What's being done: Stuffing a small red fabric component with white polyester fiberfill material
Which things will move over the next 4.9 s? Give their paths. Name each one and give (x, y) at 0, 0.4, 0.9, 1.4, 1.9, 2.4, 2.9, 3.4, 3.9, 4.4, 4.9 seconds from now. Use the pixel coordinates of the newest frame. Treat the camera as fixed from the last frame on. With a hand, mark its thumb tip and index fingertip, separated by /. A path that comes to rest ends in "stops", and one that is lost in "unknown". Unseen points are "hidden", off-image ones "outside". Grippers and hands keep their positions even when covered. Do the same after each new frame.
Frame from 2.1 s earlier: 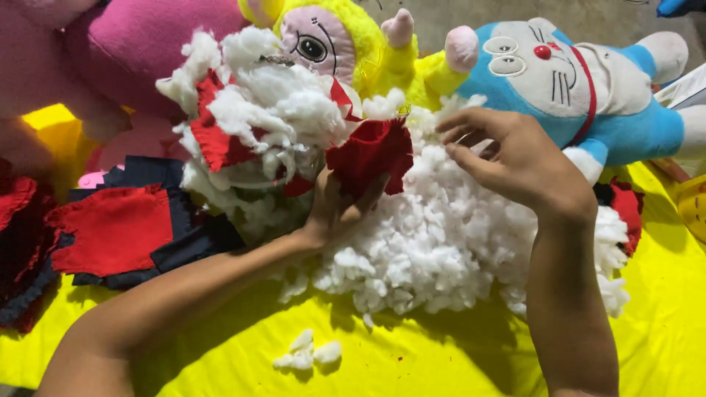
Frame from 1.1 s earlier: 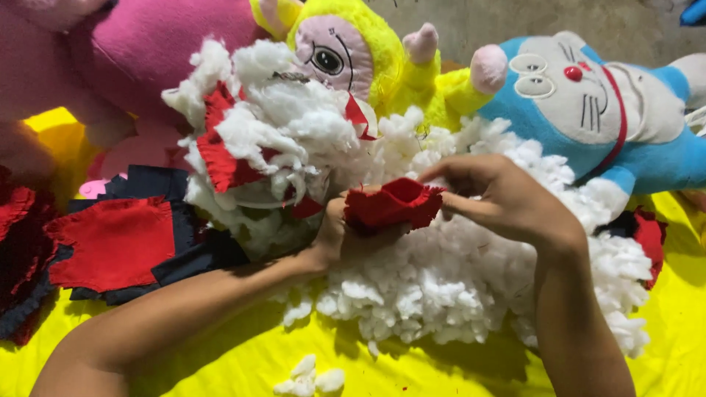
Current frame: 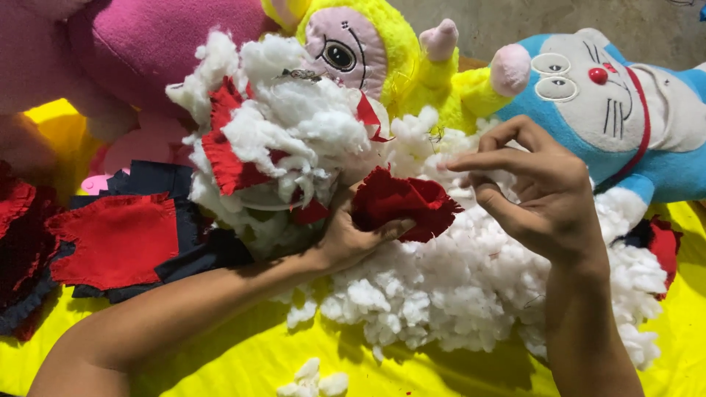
small red fabric pouch: (403, 205) (407, 210) (402, 207) (413, 210) (415, 228) (412, 229) (419, 237) (416, 216) (415, 233) (419, 230) (425, 211)
white fiberfill tuft: hidden hidden (447, 191) (439, 189) (420, 219) hidden hidden hidden hidden hidden hidden
left hand: (404, 228)/(389, 187) (383, 209)/(389, 200) (397, 220)/(393, 193) (403, 224)/(398, 197) (397, 227)/(408, 215) (397, 216)/(418, 192) (403, 218)/(426, 197) (423, 260)/(411, 191) (411, 219)/(412, 208) (407, 215)/(407, 197) (423, 246)/(409, 191)
right hand: (473, 183)/(454, 163) (512, 186)/(458, 167) (444, 205)/(435, 178) (449, 204)/(438, 189) (425, 232)/(417, 215) (418, 251)/(418, 234) (409, 279)/(416, 259) (430, 250)/(439, 230) (420, 272)/(411, 260) (442, 239)/(438, 208) (457, 206)/(446, 198)

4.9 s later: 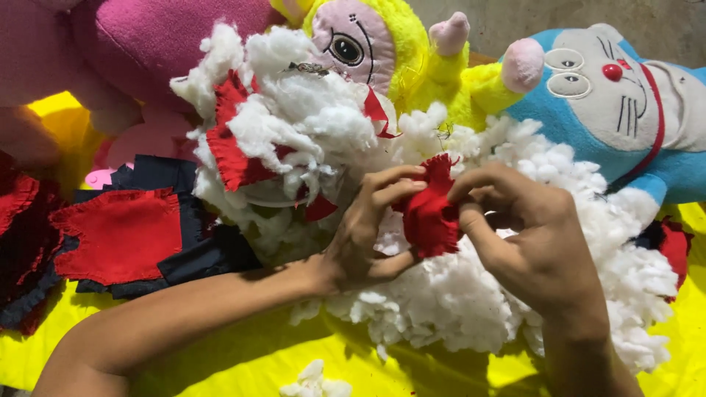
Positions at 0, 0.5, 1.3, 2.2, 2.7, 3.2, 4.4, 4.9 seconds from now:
small red fabric pouch: (431, 210) (425, 197) (405, 192) (405, 207) (413, 214) (404, 210) (401, 210) (406, 220)
white fiberfill tuft: hidden hidden hidden (475, 183) (473, 199) (446, 223) (418, 232) (427, 229)
left hand: (428, 245)/(415, 189) (399, 213)/(412, 184) (380, 203)/(398, 176) (410, 217)/(399, 184) (416, 225)/(405, 186) (416, 223)/(406, 185) (414, 228)/(410, 190) (416, 232)/(413, 200)
right hand: (464, 205)/(453, 197) (486, 198)/(480, 163) (463, 205)/(466, 200) (480, 198)/(486, 187) (498, 217)/(444, 183) (457, 230)/(434, 207) (433, 250)/(421, 233) (437, 236)/(441, 228)

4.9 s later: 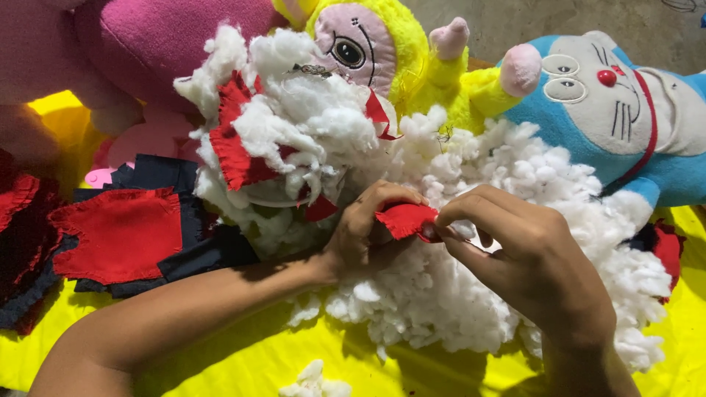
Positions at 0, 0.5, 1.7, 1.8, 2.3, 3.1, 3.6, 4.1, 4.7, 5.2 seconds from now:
small red fabric pouch: (408, 221) (413, 221) (423, 238) (422, 233) (418, 219) (417, 223) (417, 226) (417, 225) (420, 219) (419, 212)
left hand: (418, 233)/(415, 201) (415, 233)/(419, 203) (414, 243)/(427, 217) (413, 235)/(426, 212) (389, 217)/(421, 196) (400, 222)/(422, 204) (398, 219)/(422, 205) (403, 223)/(423, 206) (426, 241)/(423, 199) (420, 230)/(417, 194)
right hand: (439, 236)/(443, 228) (445, 236)/(449, 212) (434, 232)/(431, 194) (435, 243)/(439, 202) (429, 251)/(414, 225) (408, 249)/(422, 239) (415, 251)/(427, 239) (415, 252)/(430, 237) (440, 240)/(441, 228) (472, 234)/(462, 204)

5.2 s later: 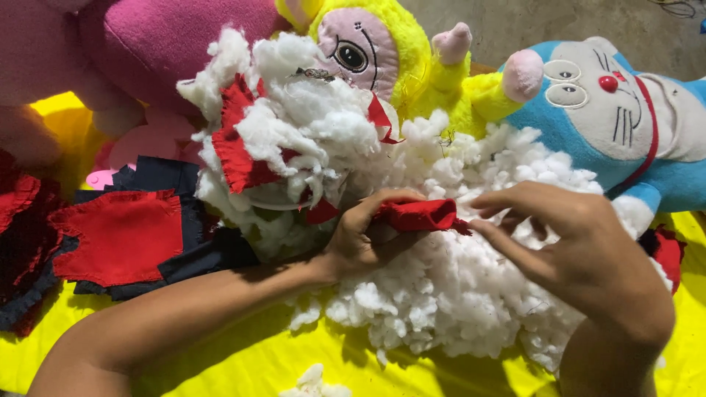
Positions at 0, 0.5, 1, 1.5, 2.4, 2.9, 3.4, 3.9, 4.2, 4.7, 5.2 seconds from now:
small red fabric pouch: (421, 215) (419, 231) (418, 226) (418, 230) (419, 239) (418, 228) stops
white fiberfill tuft: hidden hidden (478, 191) (473, 195) (485, 207) (466, 222) (515, 183) (513, 181) (496, 201) (515, 202) (494, 184)
left hand: (423, 233)/(419, 197) (416, 241)/(415, 211) (420, 239)/(413, 208) (419, 242)/(416, 209) (423, 254)/(424, 216) (426, 243)/(423, 212) stops
right hand: (475, 237)/(465, 207) (469, 234)/(452, 216) (496, 202)/(483, 177) (474, 224)/(474, 194) (496, 233)/(484, 194) (478, 242)/(483, 203) (508, 192)/(533, 188) (512, 197)/(504, 149) (512, 210)/(481, 181) (531, 199)/(505, 209) (486, 177)/(486, 186)

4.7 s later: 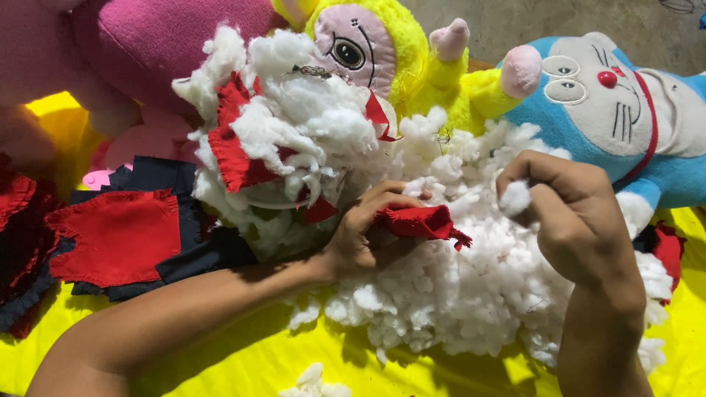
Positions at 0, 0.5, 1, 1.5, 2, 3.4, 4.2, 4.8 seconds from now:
small red fabric pouch: (420, 223) (420, 222) (416, 221) (414, 220) (420, 222) (421, 226) (412, 223) (422, 244)
white fiberfill tuft: (514, 198) (493, 181) (448, 210) (439, 216) (437, 215) hidden hidden hidden
white fiberfill tuft: (416, 187) (416, 187) (416, 187) (416, 187) (416, 187) (416, 187) (416, 187) (419, 203)
left hand: (424, 238)/(420, 205) (425, 239)/(422, 207) (423, 238)/(423, 209) (418, 238)/(420, 204) (394, 216)/(418, 190) (394, 221)/(421, 194) (410, 232)/(422, 196) (398, 251)/(422, 222)
right hand: (531, 196)/(505, 205) (486, 173)/(485, 183) (456, 230)/(460, 218) (448, 227)/(447, 200) (447, 239)/(435, 205) (421, 256)/(409, 234) (421, 258)/(431, 249) (432, 223)/(407, 183)

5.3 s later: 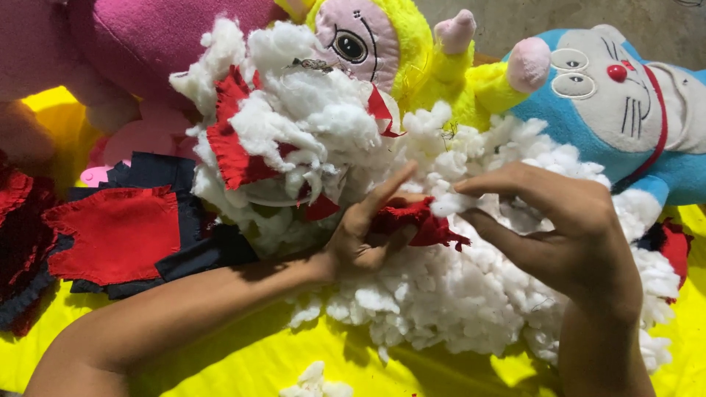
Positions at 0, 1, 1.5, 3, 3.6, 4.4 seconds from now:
small red fabric pouch: (417, 224) (408, 223) (414, 223) (410, 224) (417, 221) (427, 205)
white fiberfill tuft: (447, 204) (418, 228) (428, 220) hidden hidden hidden
left hand: (410, 231)/(411, 175) (422, 242)/(420, 199) (424, 245)/(413, 202) (408, 241)/(411, 205) (420, 252)/(412, 197) (419, 237)/(406, 185)
right hand: (460, 220)/(464, 192) (423, 244)/(424, 216) (429, 249)/(432, 225) (428, 264)/(415, 223) (433, 254)/(431, 226) (450, 231)/(435, 193)

